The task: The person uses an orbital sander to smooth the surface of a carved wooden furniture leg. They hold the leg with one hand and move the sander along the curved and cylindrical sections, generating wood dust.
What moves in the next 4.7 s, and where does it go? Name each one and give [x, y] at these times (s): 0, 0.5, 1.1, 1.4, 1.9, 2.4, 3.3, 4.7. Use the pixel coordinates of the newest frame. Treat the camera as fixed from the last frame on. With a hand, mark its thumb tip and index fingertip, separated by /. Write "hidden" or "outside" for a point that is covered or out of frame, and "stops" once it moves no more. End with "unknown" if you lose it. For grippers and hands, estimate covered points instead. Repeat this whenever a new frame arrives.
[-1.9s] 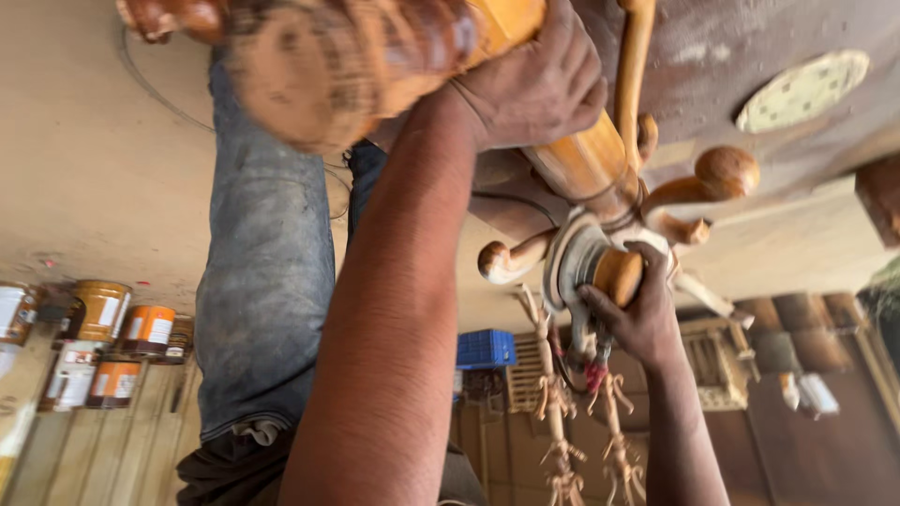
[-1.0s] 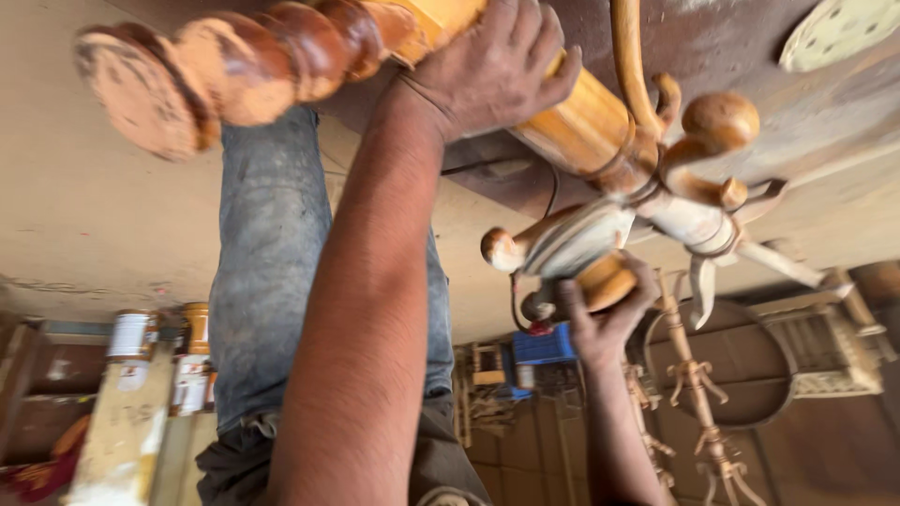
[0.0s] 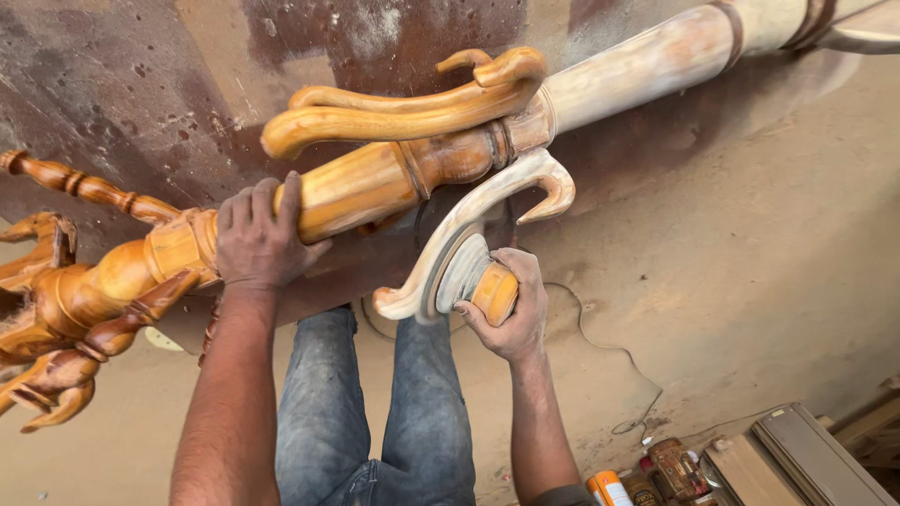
orbital sander with orange grip: [468, 278] [497, 259] [496, 245] [473, 287] [633, 198] [614, 190] [614, 213] [533, 261]
carved wooden post with curved hooks: [464, 155] [444, 168] [434, 171] [436, 169] [458, 165] [464, 164] [465, 157] [429, 166]
left hand: [320, 244]/[292, 175] [311, 239]/[278, 180] [313, 239]/[276, 184] [308, 239]/[276, 182] [314, 247]/[287, 180] [316, 239]/[288, 184] [315, 241]/[288, 183] [313, 236]/[272, 178]
right hand: [463, 294]/[503, 254] [482, 274]/[530, 254] [482, 276]/[523, 251] [480, 309]/[511, 266] [650, 207]/[637, 168] [632, 176]/[612, 150] [618, 229]/[637, 196] [518, 273]/[563, 284]

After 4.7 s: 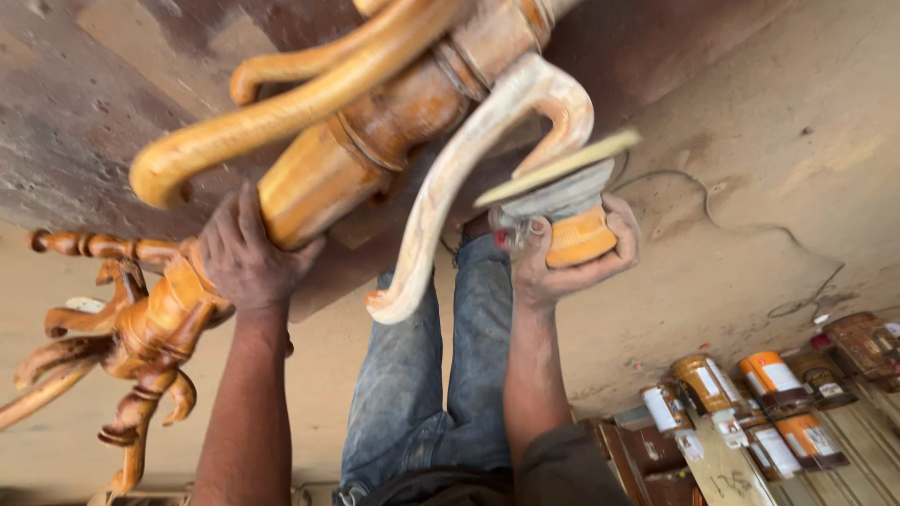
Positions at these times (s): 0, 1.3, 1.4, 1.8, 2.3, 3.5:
orbital sander with orange grip: [562, 201] [662, 175] [706, 163] [719, 124] [617, 190] [772, 49]
carved wooden post with curved hooks: [422, 101] [458, 98] [457, 97] [454, 92] [458, 100] [450, 90]
left hand: [322, 223]/[248, 183] [317, 241]/[262, 190] [318, 243]/[264, 193] [317, 239]/[262, 197] [316, 239]/[265, 200] [326, 221]/[267, 191]
right hand: [542, 224]/[612, 221] [663, 187]/[751, 189] [710, 160]/[801, 170] [718, 143]/[786, 109] [601, 195]/[722, 153] [725, 113]/[848, 27]

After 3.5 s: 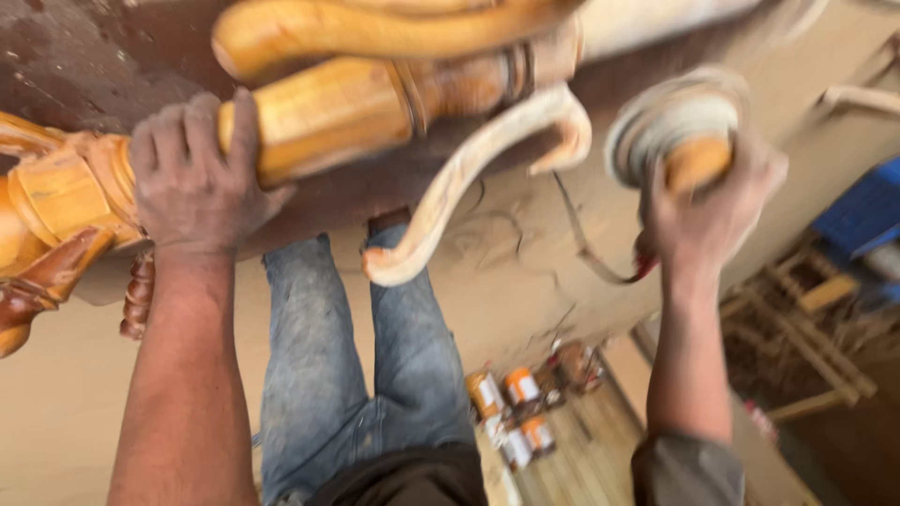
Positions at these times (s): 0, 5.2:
orbital sander with orange grip: [682, 141] [639, 206]
left hand: [271, 170]/[233, 109] [260, 133]/[258, 119]
right hand: [645, 171]/[722, 141] [635, 212]/[656, 129]

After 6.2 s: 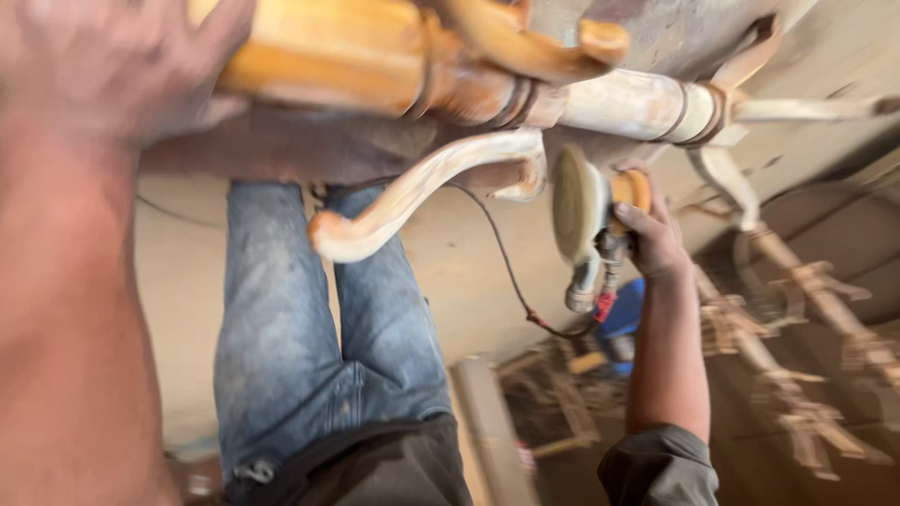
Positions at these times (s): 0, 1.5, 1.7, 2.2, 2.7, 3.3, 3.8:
orbital sander with orange grip: [598, 207] [525, 222] [529, 188] [504, 189] [490, 215] [528, 192] [537, 193]
carved wooden post with curved hooks: [475, 87] [366, 100] [340, 89] [260, 15] outside outside outside
left hand: [197, 75]/outside [188, 84]/outside [192, 81]/outside [172, 79]/outside [101, 7]/outside outside outside
right hand: [615, 203]/[619, 157] [536, 242]/[544, 204] [548, 214]/[529, 164] [527, 205]/[514, 156] [459, 232]/[507, 224] [535, 209]/[542, 172] [529, 207]/[560, 179]

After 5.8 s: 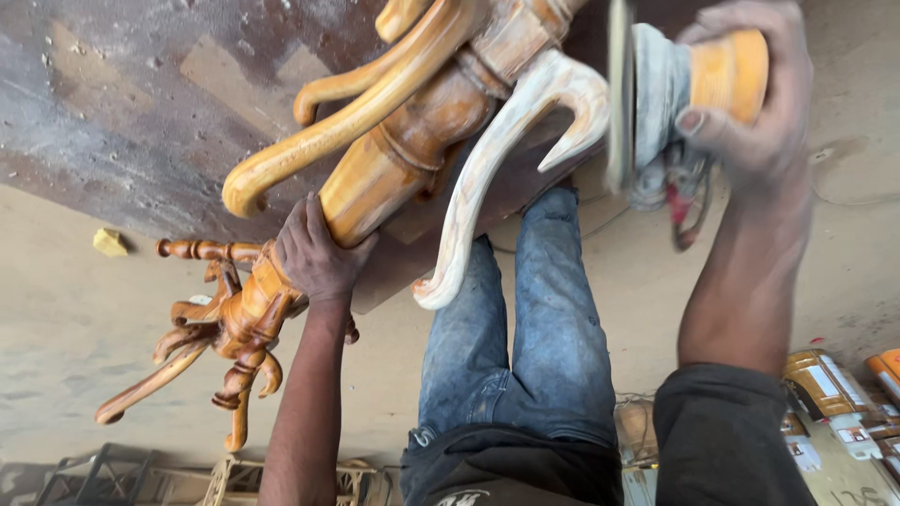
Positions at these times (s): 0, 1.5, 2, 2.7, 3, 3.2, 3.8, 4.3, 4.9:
orbital sander with orange grip: [672, 96] [572, 174] [665, 112] [704, 49] [680, 136] [590, 193] [637, 81] [606, 138] [607, 153]
carved wooden post with curved hooks: [443, 110] [469, 119] [473, 118] [494, 107] [493, 99] [475, 106] [429, 141] [383, 151] [337, 183]
left hand: [372, 225]/[312, 194] [382, 223]/[321, 198] [382, 222]/[325, 199] [392, 222]/[335, 198] [388, 226]/[332, 198] [383, 221]/[325, 198] [375, 228]/[309, 205] [357, 227]/[293, 204] [341, 241]/[272, 215]
right hand: [668, 133]/[697, 50] [586, 152]/[580, 107] [674, 102]/[680, 55] [726, 49]/outside [660, 154]/[725, 81] [585, 225]/[661, 194] [680, 71]/[639, 40] [598, 167]/[641, 107] [577, 191]/[632, 127]

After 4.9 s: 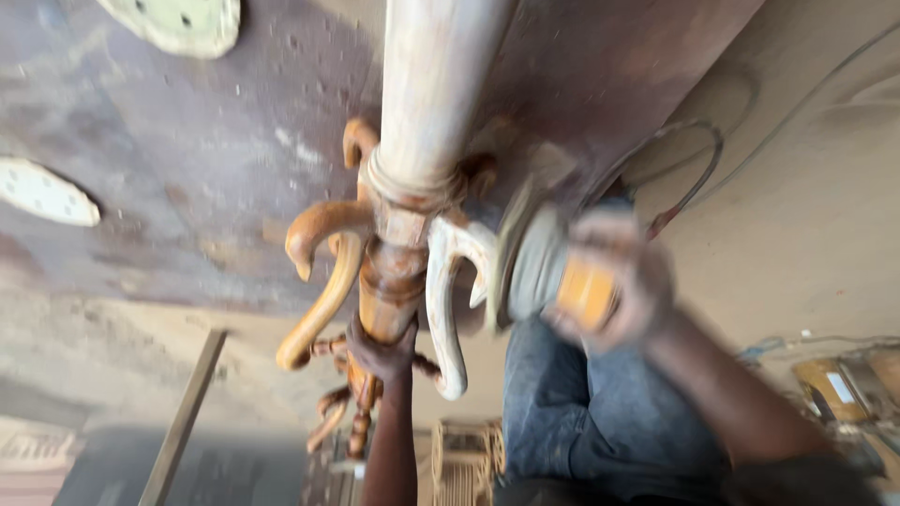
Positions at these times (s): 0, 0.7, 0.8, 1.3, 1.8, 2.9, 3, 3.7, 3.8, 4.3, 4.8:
orbital sander with orange grip: [541, 267] [511, 257] [505, 279] [530, 273] [541, 229] [518, 287] [513, 261] [575, 332] [649, 309] [771, 157] [416, 148]
carved wooden post with curved hooks: [394, 267] [409, 244] [406, 236] [404, 244] [412, 276] [360, 296] [357, 295] [408, 253] [428, 242] [480, 180] [454, 182]
left hand: [411, 311]/[352, 313] [415, 306]/[358, 309] [414, 303]/[358, 307] [414, 304]/[356, 307] [416, 316]/[361, 315] [409, 316]/[340, 319] [407, 315]/[340, 318] [416, 308]/[358, 311] [423, 307]/[364, 306] [447, 291]/[391, 284] [447, 283]/[386, 279]
right hand: [527, 304]/[551, 244] [505, 304]/[507, 247] [488, 314]/[484, 298] [516, 311]/[554, 265] [567, 243]/[529, 179] [557, 274]/[520, 246] [558, 259]/[519, 234] [590, 288]/[558, 281] [643, 279]/[613, 252] [761, 172]/[847, 97] [518, 165]/[422, 218]

